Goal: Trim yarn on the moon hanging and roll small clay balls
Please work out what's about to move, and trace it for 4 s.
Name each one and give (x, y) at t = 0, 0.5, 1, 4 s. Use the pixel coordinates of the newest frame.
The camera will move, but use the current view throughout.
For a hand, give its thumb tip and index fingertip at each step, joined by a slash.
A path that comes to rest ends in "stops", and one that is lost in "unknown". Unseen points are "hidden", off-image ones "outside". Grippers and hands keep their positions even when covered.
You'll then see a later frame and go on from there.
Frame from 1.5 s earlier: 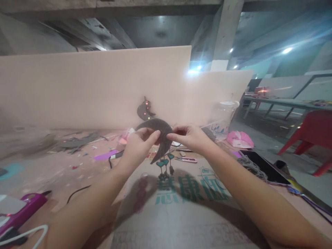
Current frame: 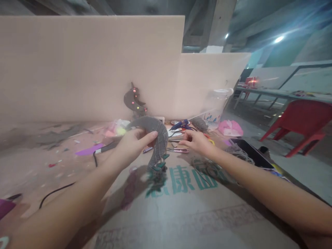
grey yarn crescent moon hanging: (160, 131) (169, 141) stops
pink thread snips: (178, 150) (182, 152) (187, 136) hidden
left hand: (158, 132)/(155, 143) (169, 142)/(164, 153) (165, 140)/(161, 151) (166, 142)/(162, 154)
right hand: (180, 141)/(184, 144) (179, 154)/(176, 154) (194, 137)/(182, 127) (231, 166)/(223, 173)

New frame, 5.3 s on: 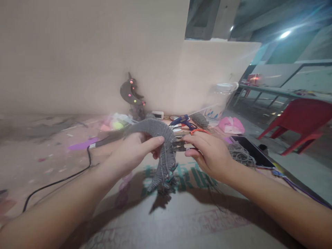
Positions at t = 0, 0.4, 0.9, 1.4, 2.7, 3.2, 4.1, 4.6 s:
pink thread snips: (182, 146) (183, 147) (187, 141) (187, 143) (181, 147) (186, 143) stops
right hand: (186, 153)/(182, 144) (186, 153)/(181, 146) (191, 147)/(183, 135) (191, 147)/(184, 141) (185, 154)/(181, 143) (189, 148)/(183, 138) (188, 147)/(185, 137) (191, 146)/(186, 135)

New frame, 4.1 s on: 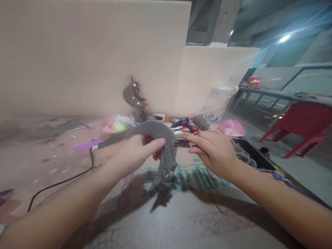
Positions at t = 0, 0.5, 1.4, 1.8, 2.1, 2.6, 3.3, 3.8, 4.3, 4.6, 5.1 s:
grey yarn crescent moon hanging: (168, 137) (167, 138) (171, 143) (174, 143) (176, 145) (176, 145) (168, 133) (169, 135) stops
pink thread snips: (185, 144) (187, 143) (187, 142) (183, 145) (182, 148) (192, 139) (186, 146) (186, 144) (184, 143) (186, 143) (180, 149)
left hand: (166, 140)/(160, 152) (165, 141)/(159, 153) (168, 145)/(162, 157) (173, 149)/(169, 157) (175, 153)/(173, 161) (172, 147)/(168, 156) (164, 135)/(157, 150) (166, 136)/(160, 149) (166, 138)/(162, 150) (167, 138)/(160, 154) (166, 139)/(159, 154)
right hand: (189, 149)/(186, 139) (192, 148)/(187, 137) (192, 146)/(186, 139) (188, 152)/(185, 140) (185, 154)/(185, 144) (195, 145)/(189, 135) (191, 154)/(187, 144) (190, 150)/(188, 139) (190, 150)/(188, 140) (190, 149)/(187, 140) (184, 158)/(183, 146)

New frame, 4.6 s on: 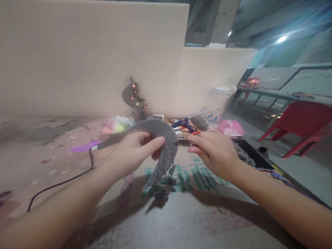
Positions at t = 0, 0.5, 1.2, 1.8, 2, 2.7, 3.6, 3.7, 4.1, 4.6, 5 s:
grey yarn crescent moon hanging: (169, 136) (168, 136) (169, 138) (168, 137) (169, 137) (170, 139) (168, 136) (169, 137) (169, 137) (159, 130) (156, 124)
pink thread snips: (185, 143) (179, 149) (181, 152) (179, 150) (180, 151) (182, 152) (186, 143) (184, 143) (185, 144) (179, 141) (176, 151)
left hand: (166, 139)/(160, 154) (166, 139)/(159, 154) (167, 140)/(159, 155) (168, 139)/(160, 155) (169, 139)/(161, 156) (170, 141)/(163, 156) (165, 137)/(160, 151) (166, 139)/(161, 153) (167, 139)/(161, 154) (157, 128)/(155, 133) (152, 123)/(152, 126)
right hand: (189, 149)/(187, 141) (183, 158)/(182, 146) (183, 157)/(180, 148) (183, 159)/(181, 146) (184, 157)/(181, 146) (184, 159)/(180, 148) (190, 149)/(186, 138) (190, 150)/(187, 138) (190, 151)/(186, 141) (183, 144)/(176, 133) (185, 140)/(189, 148)

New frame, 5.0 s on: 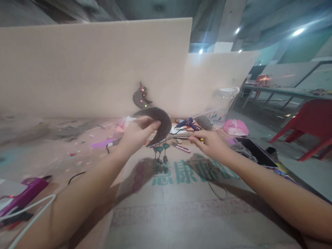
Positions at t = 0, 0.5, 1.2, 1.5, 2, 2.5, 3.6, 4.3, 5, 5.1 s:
grey yarn crescent moon hanging: (164, 122) (168, 137) (172, 160) (166, 165) (169, 166) stops
short grey yarn strand: (218, 190) (218, 190) (218, 190) (216, 188) (201, 156) (194, 144) (181, 133) (182, 141) (201, 123) (198, 127)
left hand: (161, 122)/(161, 125) (171, 134)/(173, 139) (166, 153)/(160, 162) (159, 160)/(150, 167) (198, 186)/(195, 161) (197, 171)/(192, 177) (174, 141)/(175, 135) (181, 149)/(181, 155) (181, 166)/(191, 165) (192, 174)/(202, 170)
right hand: (189, 137)/(193, 144) (176, 142)/(166, 142) (202, 145)/(199, 146) (224, 204)/(217, 187) (202, 152)/(205, 153) (196, 140)/(195, 140) (191, 131)/(187, 133) (186, 143)/(180, 140) (206, 121)/(202, 120) (201, 125)/(196, 124)

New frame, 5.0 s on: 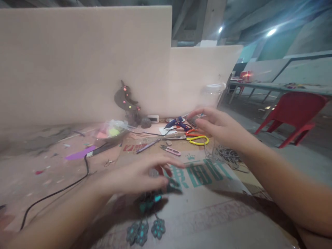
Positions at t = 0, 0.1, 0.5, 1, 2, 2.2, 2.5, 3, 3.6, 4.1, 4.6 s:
short grey yarn strand: (187, 124) (184, 129) (172, 149) (176, 156) (181, 155) (179, 157) (179, 160) (177, 161) (179, 158) (178, 159) (181, 155)
left hand: (168, 176)/(179, 173) (180, 186)/(191, 179) (178, 163)/(182, 158) (171, 150)/(173, 146) (158, 141)/(159, 156) (171, 156)/(168, 160) (168, 147)/(168, 151) (164, 153)/(163, 158) (170, 154)/(169, 158) (167, 148)/(167, 151) (171, 152)/(167, 154)
right hand: (193, 120)/(189, 120) (188, 126)/(183, 125) (174, 147)/(170, 146) (173, 150)/(165, 150) (175, 146)/(166, 145) (175, 146)/(166, 145) (174, 149)/(165, 150) (173, 153)/(164, 155) (175, 144)/(170, 147) (173, 149)/(164, 150) (177, 141)/(172, 141)

